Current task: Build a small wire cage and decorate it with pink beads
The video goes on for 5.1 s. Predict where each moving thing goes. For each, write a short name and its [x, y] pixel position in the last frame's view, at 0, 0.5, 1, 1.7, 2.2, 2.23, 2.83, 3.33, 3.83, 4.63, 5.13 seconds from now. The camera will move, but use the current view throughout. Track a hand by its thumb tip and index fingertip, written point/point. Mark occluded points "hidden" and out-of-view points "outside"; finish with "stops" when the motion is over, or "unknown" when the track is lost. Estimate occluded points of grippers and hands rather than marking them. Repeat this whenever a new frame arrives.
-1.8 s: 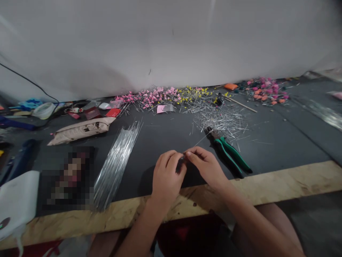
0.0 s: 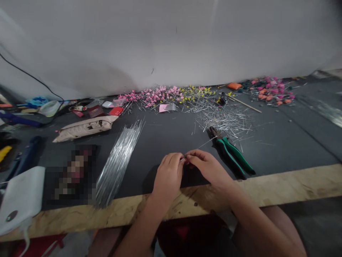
small wire cage with long stem: [183, 158] [182, 159] [180, 162] [183, 161] [181, 162] [181, 162] [178, 155] [172, 149] [170, 147] [174, 151] [173, 150]
green-handled pliers: [229, 151] [229, 151] [229, 151] [229, 151] [229, 151] [229, 151] [229, 151] [227, 148] [234, 159] [210, 176] [208, 174]
left hand: [182, 161]/[184, 159] [181, 160]/[184, 160] [185, 163]/[185, 166] [189, 166]/[187, 159] [188, 168]/[184, 159] [188, 168]/[184, 159] [178, 157]/[178, 156] [171, 152]/[169, 146] [171, 150]/[168, 146] [177, 152]/[175, 150] [177, 152]/[173, 150]
right hand: [188, 156]/[184, 158] [188, 158]/[182, 158] [188, 160]/[185, 163] [192, 154]/[189, 157] [192, 154]/[190, 158] [191, 154]/[190, 157] [192, 150]/[189, 148] [221, 154]/[226, 148] [234, 161]/[227, 158] [215, 190]/[200, 169] [213, 187]/[196, 171]

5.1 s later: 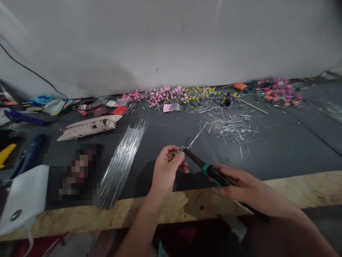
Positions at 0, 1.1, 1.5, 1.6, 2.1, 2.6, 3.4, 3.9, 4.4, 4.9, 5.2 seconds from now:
small wire cage with long stem: [180, 151] [178, 151] [170, 141] [163, 140] [150, 152] [158, 149] [171, 145] [175, 149] [175, 147] [179, 149] [187, 156]
green-handled pliers: [217, 177] [212, 175] [202, 164] [194, 162] [178, 161] [182, 161] [200, 161] [208, 166] [217, 174] [217, 154] [212, 163]
left hand: [184, 153]/[180, 151] [181, 152]/[178, 151] [164, 146]/[175, 145] [180, 153]/[181, 147] [196, 164]/[187, 152] [197, 163]/[188, 159] [162, 145]/[172, 139] [181, 151]/[180, 147] [180, 148]/[179, 145] [183, 151]/[181, 149] [194, 158]/[192, 155]
right hand: [222, 191]/[203, 173] [218, 189]/[201, 176] [203, 175]/[195, 171] [196, 174]/[187, 168] [188, 183]/[181, 165] [189, 181]/[180, 160] [206, 177]/[201, 173] [220, 183]/[205, 163] [228, 185]/[213, 167] [219, 163]/[217, 158] [203, 159]/[200, 150]

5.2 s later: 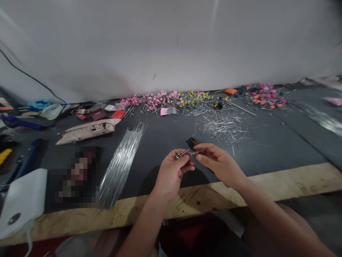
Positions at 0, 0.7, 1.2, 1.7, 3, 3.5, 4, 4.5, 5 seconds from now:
small wire cage with long stem: [184, 154] [183, 156] [186, 163] [187, 166] [186, 156] [187, 153] [184, 154] [186, 165] [186, 166]
left hand: [190, 155]/[188, 153] [190, 159]/[189, 156] [188, 155]/[190, 156] [191, 158]/[193, 158] [188, 158]/[191, 150] [188, 157]/[191, 151] [187, 155]/[190, 155] [190, 155]/[191, 161] [191, 156]/[191, 162]
right hand: [198, 156]/[195, 149] [192, 151]/[191, 153] [191, 153]/[188, 154] [193, 156]/[190, 155] [192, 150]/[191, 152] [192, 153]/[189, 152] [190, 154]/[187, 154] [193, 156]/[190, 156] [194, 156]/[190, 158]

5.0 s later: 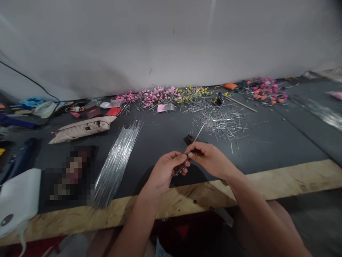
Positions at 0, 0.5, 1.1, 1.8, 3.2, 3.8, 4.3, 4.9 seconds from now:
small wire cage with long stem: [182, 165] [185, 163] [187, 162] [189, 159] [190, 147] [201, 148] [196, 144] [192, 144]
green-handled pliers: [190, 140] [190, 140] [190, 140] [190, 140] [208, 154] [216, 164] stops
left hand: [186, 156]/[187, 161] [188, 154]/[190, 156] [187, 155]/[189, 153] [185, 154]/[185, 152] [187, 161]/[188, 162] [199, 164]/[203, 171] [197, 163]/[200, 169] [196, 162]/[198, 162]
right hand: [190, 154]/[186, 157] [190, 152]/[187, 154] [189, 150]/[184, 150] [188, 153]/[186, 154] [204, 155]/[203, 146] [200, 158]/[201, 164] [199, 154]/[200, 160] [225, 142]/[222, 142]

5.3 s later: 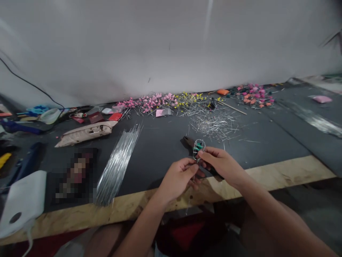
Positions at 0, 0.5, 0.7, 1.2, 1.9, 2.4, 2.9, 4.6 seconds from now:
small wire cage with long stem: [198, 151] [177, 142] [168, 140] stops
green-handled pliers: [203, 154] [203, 154] [203, 154] [202, 153] [212, 146] [213, 143] stops
left hand: [200, 166]/[204, 167] [176, 160]/[178, 165] [171, 156]/[172, 161] [163, 154]/[161, 158] [128, 154]/[125, 151] [128, 153]/[123, 148] [125, 149]/[122, 146] [122, 148]/[124, 146]
right hand: [198, 152]/[202, 163] [182, 139]/[181, 140] [193, 136]/[191, 135] [203, 164]/[204, 154] [214, 154]/[214, 146] [214, 151]/[214, 144] stops

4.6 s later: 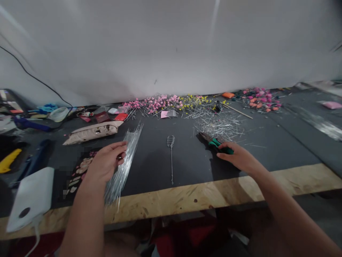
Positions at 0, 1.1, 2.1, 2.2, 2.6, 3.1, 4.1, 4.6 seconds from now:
small wire cage with long stem: [170, 142] [170, 142] [170, 142] [170, 142] [173, 144] [172, 145] [177, 156] [184, 152]
left hand: [128, 147]/[129, 146] [141, 149]/[142, 148] [159, 145]/[159, 143] [168, 146]/[166, 143] [174, 148]/[173, 146] [169, 147]/[173, 142] [178, 163]/[179, 143] [188, 162]/[185, 140]
right hand: [218, 151]/[218, 148] [189, 189]/[188, 191] [190, 182]/[189, 186] [189, 180]/[188, 185] [185, 166]/[191, 180] [180, 159]/[190, 167] [183, 159]/[182, 151] [187, 151]/[185, 147]

